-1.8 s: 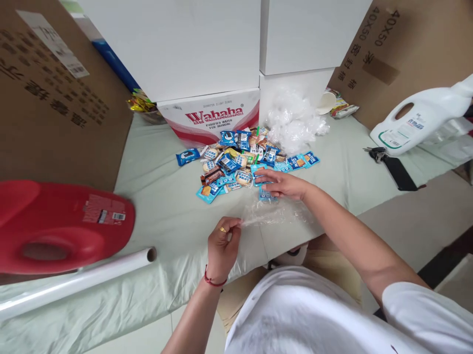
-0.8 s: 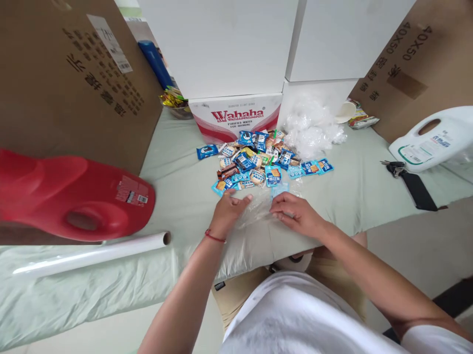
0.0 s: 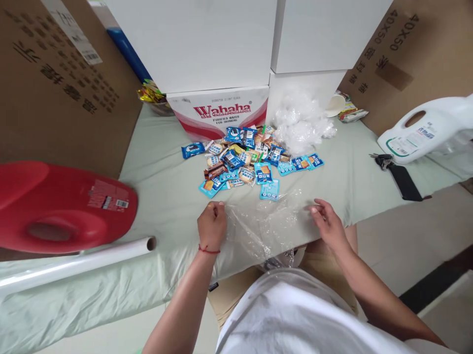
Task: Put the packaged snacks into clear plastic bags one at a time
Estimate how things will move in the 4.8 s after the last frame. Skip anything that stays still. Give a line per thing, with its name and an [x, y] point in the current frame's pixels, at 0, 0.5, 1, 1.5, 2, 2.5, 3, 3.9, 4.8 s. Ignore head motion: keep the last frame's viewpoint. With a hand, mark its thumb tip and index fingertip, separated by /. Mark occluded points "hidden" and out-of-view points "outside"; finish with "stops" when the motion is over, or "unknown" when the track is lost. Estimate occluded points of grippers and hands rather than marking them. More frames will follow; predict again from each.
clear plastic wrap sheet: [266, 228] [264, 233] [273, 230] [266, 229] [259, 229] [274, 222] [269, 228] [266, 228] [265, 227]
white and green biscuit packet: [262, 151] [262, 151] [262, 151] [262, 151] [262, 151] [262, 151] [262, 151] hidden [252, 150]
left hand: [222, 203]/[225, 211] [238, 197]/[238, 195] [262, 200]/[255, 209] [227, 200]/[220, 204] [199, 204]/[189, 201] [250, 207]/[248, 195] [244, 198]/[244, 197] [243, 199]/[246, 195] [243, 199]/[246, 193]
right hand: [311, 211]/[309, 206] [276, 203]/[275, 203] [289, 201]/[287, 202] [286, 193]/[288, 198] [284, 192]/[285, 198] [298, 184]/[296, 181] [288, 183]/[285, 178] unknown

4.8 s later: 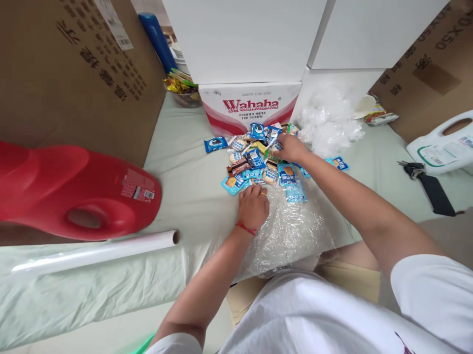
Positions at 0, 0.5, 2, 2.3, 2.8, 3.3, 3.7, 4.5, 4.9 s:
white and green biscuit packet: [276, 148] [282, 145] [279, 216] [279, 216] [279, 216] [279, 216] [279, 216] [279, 216] hidden
brown-striped biscuit packet: hidden hidden hidden hidden hidden [288, 153] [279, 207] [282, 206] [279, 213]
white biscuit packet with brown stripe: [270, 175] [270, 175] [268, 174] [268, 173] [278, 167] [274, 164] stops
left hand: [266, 198]/[268, 192] [264, 197]/[268, 191] [257, 199]/[266, 190] [257, 199]/[267, 190] [263, 197]/[267, 191] [261, 198]/[266, 191] [259, 198]/[266, 190] stops
right hand: [275, 153]/[278, 145] [280, 157]/[282, 146] [265, 180]/[269, 169] [266, 179]/[271, 169] [279, 167]/[281, 164] [288, 152]/[282, 148] [278, 205]/[277, 204] [282, 204]/[281, 203] [280, 219]/[278, 203]

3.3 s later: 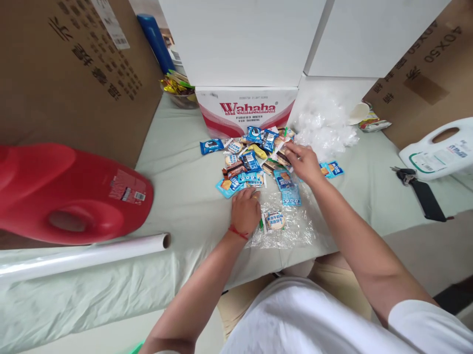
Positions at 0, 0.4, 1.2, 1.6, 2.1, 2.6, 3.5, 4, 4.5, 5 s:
clear plastic wrap sheet: [285, 226] [283, 229] [283, 229] [278, 230] [282, 224] [285, 229] [287, 231] [277, 232] [283, 230] [272, 228]
brown-striped biscuit packet: [283, 157] [273, 211] [277, 210] [273, 217] [273, 220] [273, 220] [273, 220] hidden hidden hidden
white biscuit packet with brown stripe: [269, 167] [269, 167] [269, 167] [269, 167] [269, 167] [269, 167] [288, 175] [270, 220] [274, 219] [274, 220]
left hand: [255, 202]/[261, 195] [253, 202]/[261, 194] [250, 203]/[260, 194] [251, 201]/[260, 194] [253, 199]/[259, 194] [253, 199]/[259, 194] [247, 197]/[256, 194] [245, 197]/[254, 196] [267, 213]/[271, 211] [245, 199]/[251, 194]
right hand: [282, 156]/[277, 152] [273, 209]/[271, 208] [276, 208]/[275, 207] [274, 223]/[272, 207] [296, 241]/[291, 237] [320, 193]/[314, 193] [286, 182]/[281, 166] [279, 228]/[266, 212] [278, 272]/[282, 251] [282, 245]/[274, 248]

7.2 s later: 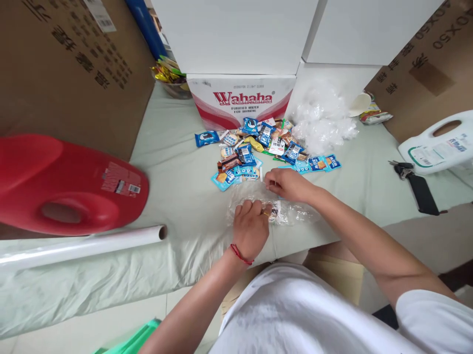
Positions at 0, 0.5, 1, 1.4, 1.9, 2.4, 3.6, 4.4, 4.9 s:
clear plastic wrap sheet: [275, 207] [264, 208] [250, 214] [252, 216] [252, 216] [274, 213] [252, 210] [263, 207] [301, 203]
white biscuit packet with brown stripe: [268, 210] [264, 212] [259, 214] [260, 215] [260, 215] hidden hidden hidden [295, 206]
left hand: [265, 213]/[270, 207] [258, 215]/[264, 220] [218, 207]/[213, 197] [240, 191]/[234, 189] [244, 216]/[235, 221] [271, 231]/[275, 212] unknown
right hand: [269, 187]/[267, 189] [270, 216]/[255, 207] [271, 225]/[253, 219] [267, 233]/[253, 223] [266, 234]/[253, 224] [297, 200]/[286, 198] [254, 210]/[251, 211] [294, 232]/[288, 233] [320, 206]/[302, 202]

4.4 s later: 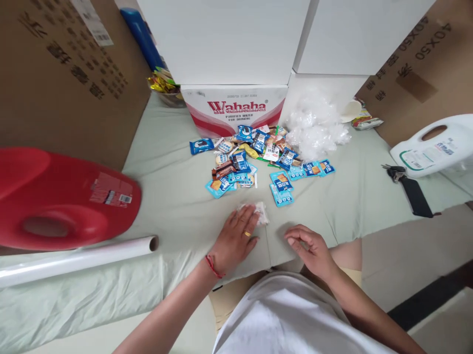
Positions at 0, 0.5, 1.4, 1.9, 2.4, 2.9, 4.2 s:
clear plastic wrap sheet: [258, 213] [292, 211] [369, 131] [365, 122] [361, 111] stops
white biscuit packet with brown stripe: hidden [295, 210] [369, 130] hidden hidden hidden hidden
left hand: [256, 235]/[260, 212] [291, 214]/[291, 202] unknown
right hand: [289, 239]/[283, 240] [314, 211]/[297, 208] [376, 125]/[376, 126] unknown

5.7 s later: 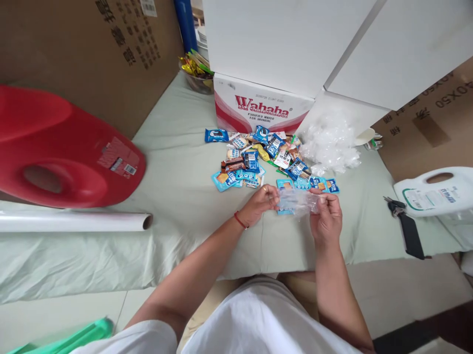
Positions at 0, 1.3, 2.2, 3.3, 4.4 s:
crumpled clear plastic wrap sheet: [296, 201] [284, 198] [285, 201] [301, 227] [295, 223]
left hand: [280, 200]/[274, 199] [280, 208]/[274, 176] [281, 212]/[280, 182] [272, 184]/[265, 190] [267, 186]/[263, 189]
right hand: [319, 198]/[320, 198] [295, 203]/[302, 196] [298, 192]/[307, 183] [322, 268]/[315, 272] [311, 239]/[307, 238]

